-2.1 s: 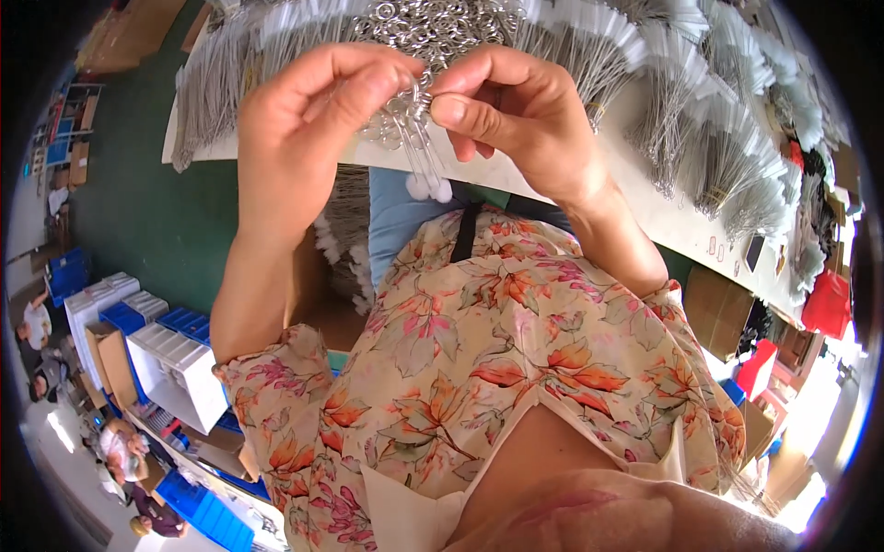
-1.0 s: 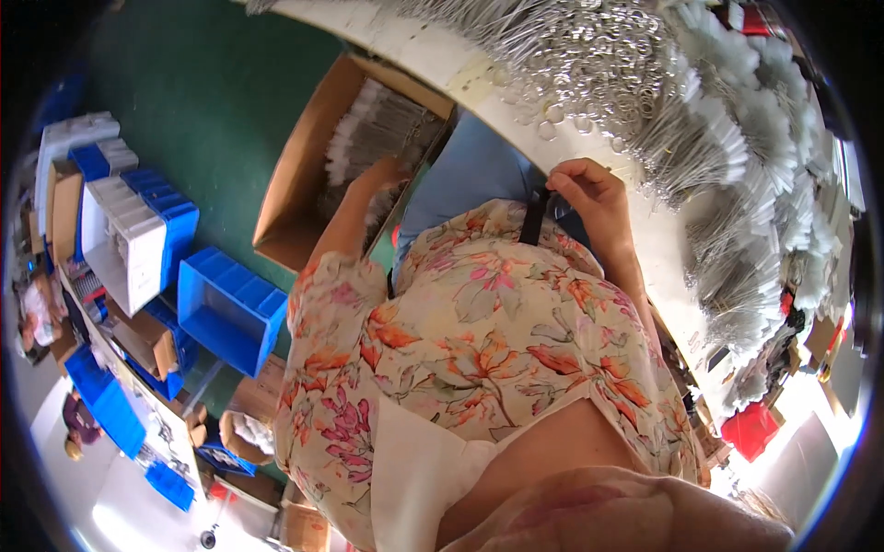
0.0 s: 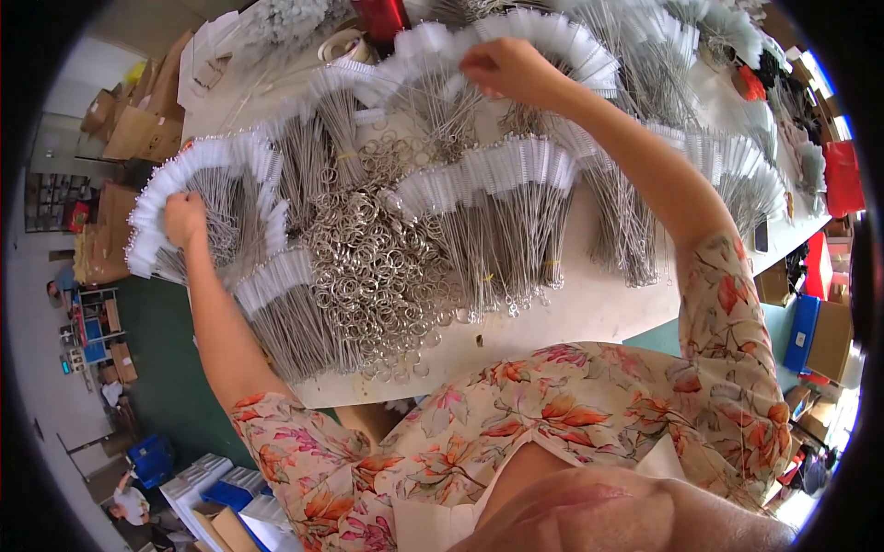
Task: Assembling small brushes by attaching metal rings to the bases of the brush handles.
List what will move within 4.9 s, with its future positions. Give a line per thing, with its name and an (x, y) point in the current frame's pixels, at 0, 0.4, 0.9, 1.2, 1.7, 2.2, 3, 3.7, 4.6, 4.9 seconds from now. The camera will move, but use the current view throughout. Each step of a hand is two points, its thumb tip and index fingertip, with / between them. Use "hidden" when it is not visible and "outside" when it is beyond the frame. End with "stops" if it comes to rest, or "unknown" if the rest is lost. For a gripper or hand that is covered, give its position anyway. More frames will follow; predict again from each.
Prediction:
bunch of white wire brushes: hidden hidden hidden (276, 159) (281, 162) (229, 172) (277, 299) (382, 343) (496, 328) (596, 238)
left hand: (186, 197)/(178, 203) (180, 220)/(180, 221) (285, 168)/(276, 172) (273, 189)/(273, 193) (271, 193)/(274, 194) (230, 185)/(233, 182) (275, 316)/(292, 308) (417, 285)/(406, 275) (482, 325)/(480, 315) (434, 278)/(434, 268)
right hand: (464, 74)/(463, 71) (415, 60)/(418, 55) outside (606, 38)/(609, 37) (597, 35)/(600, 37) outside outside/(641, 2) (470, 261)/(447, 237) (497, 319)/(499, 322) (528, 270)/(532, 261)

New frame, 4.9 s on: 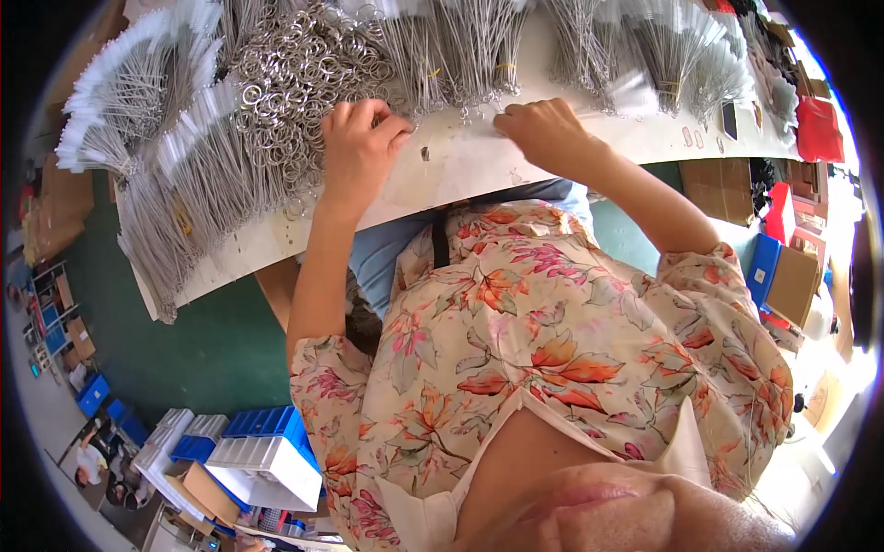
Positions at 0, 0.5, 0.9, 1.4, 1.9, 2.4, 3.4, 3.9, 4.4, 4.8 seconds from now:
bunch of white wire brushes: (587, 108) (447, 143) (521, 108) (398, 143) (497, 134) (487, 147) stops
silver metal ring: (405, 124) (377, 126) (384, 158) (349, 140) (400, 179) (410, 187) stops
small bunch of white wire brushes: hidden hidden hidden hidden hidden hidden (138, 219) (183, 161) (324, 20) (341, 159)
left hand: (395, 138)/(396, 125) (363, 129)/(362, 118) (370, 167)/(374, 137) (347, 156)/(327, 111) (221, 124)/(210, 127) (208, 150)/(207, 161) (149, 232)/(150, 240) (163, 193)/(171, 183) (378, 59)/(388, 33) (384, 55)/(375, 42)
right hand: (508, 136)/(512, 128) (402, 153)/(394, 152) (424, 191)/(403, 184) (368, 138)/(359, 147) (421, 175)/(422, 169) (478, 6)/(488, 1) (588, 1)/(594, 5) (714, 58)/(721, 65) outside (453, 15)/(432, 26)

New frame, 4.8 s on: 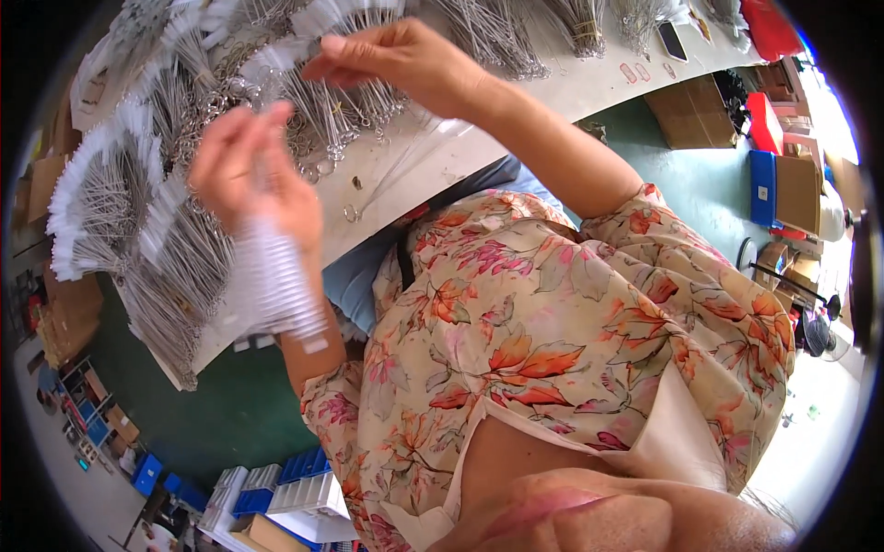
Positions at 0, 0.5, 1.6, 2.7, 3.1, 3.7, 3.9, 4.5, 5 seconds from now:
bunch of white wire brushes: (407, 163) hidden (397, 159) (315, 203) (257, 197) (234, 223) (236, 226) (196, 210) (197, 191)
silver metal ring: (349, 214) hidden (324, 227) (246, 185) (233, 181) (212, 192) (210, 188) (304, 242) hidden
small bunch of white wire brushes: (269, 241) (329, 169) (320, 195) hidden hidden hidden hidden hidden hidden
left hand: (269, 129)/(255, 122) (377, 169)/(256, 86) (290, 205)/(286, 189) (238, 191)/(225, 155) (221, 181)/(227, 162) (191, 200)/(203, 176) (177, 212)/(195, 187) (241, 222)/(256, 194) (198, 228)/(195, 197)
right hand: (323, 54)/(312, 70) (348, 165)/(336, 165) (343, 206)/(336, 199) (276, 187)/(269, 187) (262, 175)/(260, 169) (254, 200)/(252, 194) (243, 205)/(238, 192) (309, 248)/(317, 240) (288, 193)/(299, 224)

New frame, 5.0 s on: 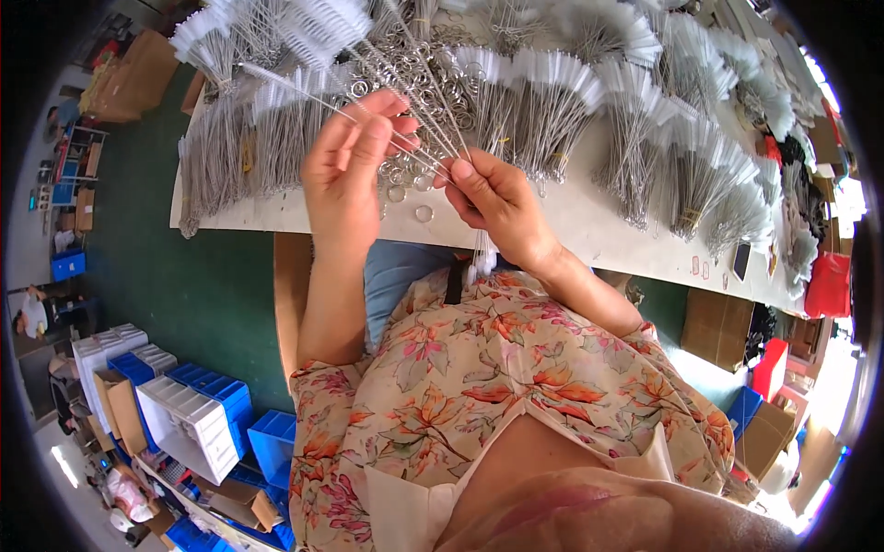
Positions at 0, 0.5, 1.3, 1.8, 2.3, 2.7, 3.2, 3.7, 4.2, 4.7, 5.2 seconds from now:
bunch of white wire brushes: (407, 97) (400, 106) (413, 113) (402, 127) (390, 129) (389, 130) (380, 134) (389, 280) (316, 300) hidden hidden
left hand: (385, 119)/(399, 98) (365, 126)/(378, 115) (374, 141)/(392, 111) (374, 145)/(383, 119) (369, 141)/(375, 125) (368, 142)/(373, 123) (383, 202)/(366, 108) (379, 210)/(446, 220) (305, 285)/(310, 278) (282, 313)/(286, 306) (254, 8)/(248, 1)
right hand: (456, 163)/(438, 190) (465, 172)/(446, 196) (460, 187)/(451, 201) (455, 192)/(450, 206) (449, 192)/(440, 215) (445, 195)/(438, 216) (449, 191)/(440, 208) (377, 345)/(360, 350) (414, 296)/(398, 278) (442, 233)/(433, 225) (537, 123)/(528, 110)

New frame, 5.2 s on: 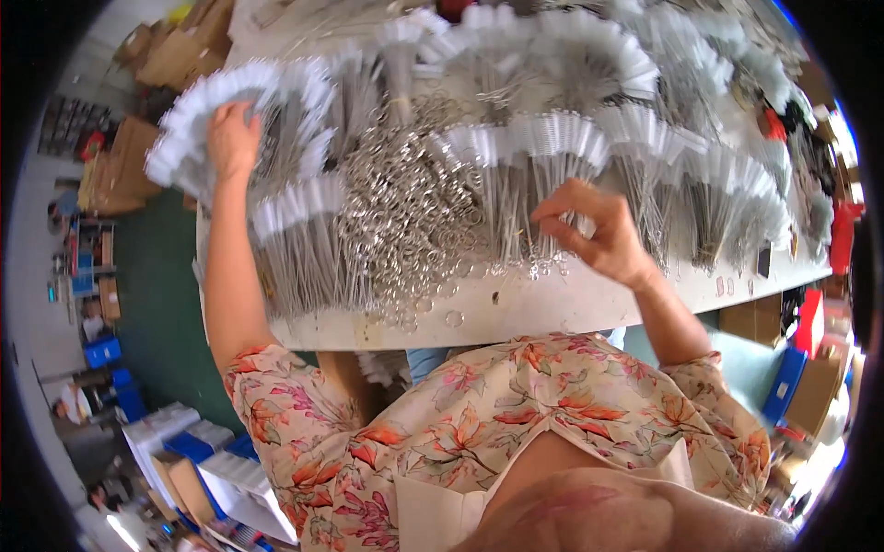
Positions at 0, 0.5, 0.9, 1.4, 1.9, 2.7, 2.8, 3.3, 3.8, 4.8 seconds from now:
bunch of white wire brushes: hidden (208, 62) (344, 83) (237, 68) (251, 182) (268, 257) (279, 246) (442, 177) (526, 230) (584, 273)
left hand: (251, 118)/(241, 111) (202, 83)/(199, 85) (335, 97)/(323, 101) (213, 97)/(222, 88) (253, 209)/(268, 196) (275, 279)/(293, 268) (287, 268)/(306, 258) (467, 192)/(471, 179) (503, 291)/(471, 247) (426, 188)/(426, 183)
right hand: (548, 223)/(538, 215) (506, 39)/(511, 38) (491, 16)/(493, 17) (672, 34)/(673, 38) (677, 23)/(680, 26) (712, 30)/(713, 38) outside/(712, 7) (504, 205)/(477, 171) (528, 249)/(518, 254) (543, 281)/(542, 275)

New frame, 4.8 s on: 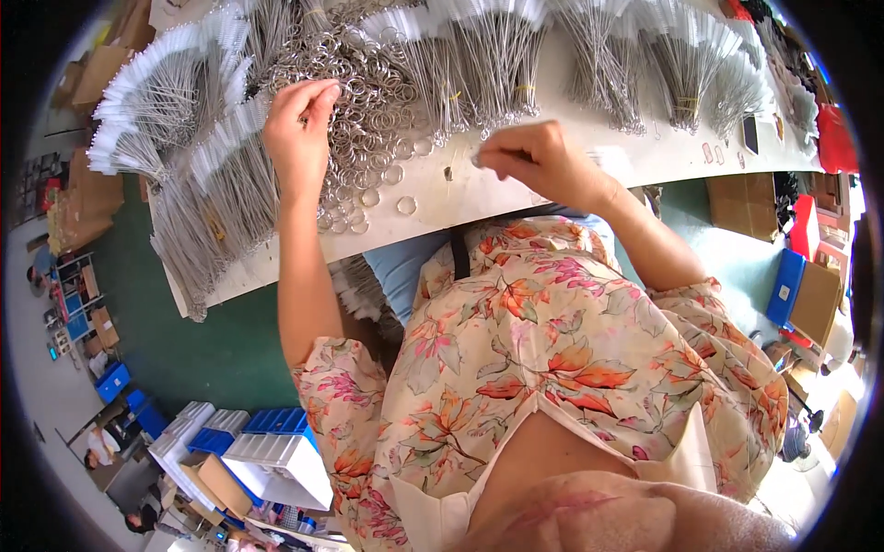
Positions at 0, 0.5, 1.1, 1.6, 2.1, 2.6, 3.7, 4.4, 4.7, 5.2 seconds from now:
bunch of white wire brushes: (546, 159) (463, 154) (497, 154) (416, 157) (414, 178) (449, 166) (511, 173) stops
silver metal ring: (336, 90) (367, 129) (386, 176) (374, 155) (367, 164) (371, 171) (431, 208) stops
small bunch of white wire brushes: hidden hidden hidden hidden hidden hidden (162, 239) (217, 165) (213, 155) (231, 85)
left hand: (336, 91)/(334, 86) (360, 125)/(362, 113) (390, 194)/(376, 145) (375, 177)/(346, 138) (355, 180)/(346, 136) (356, 181)/(348, 141) (186, 221)/(191, 230) (229, 178)/(218, 189) (213, 166)/(213, 171) (230, 99)/(235, 99)
right hand: (491, 163)/(490, 159) (405, 157)/(397, 150) (443, 198)/(422, 190) (394, 150)/(387, 158) (399, 176)/(395, 180) (388, 158)/(377, 154) (496, 67)/(494, 59) outside (593, 4)/(603, 7) (586, 18)/(590, 23)

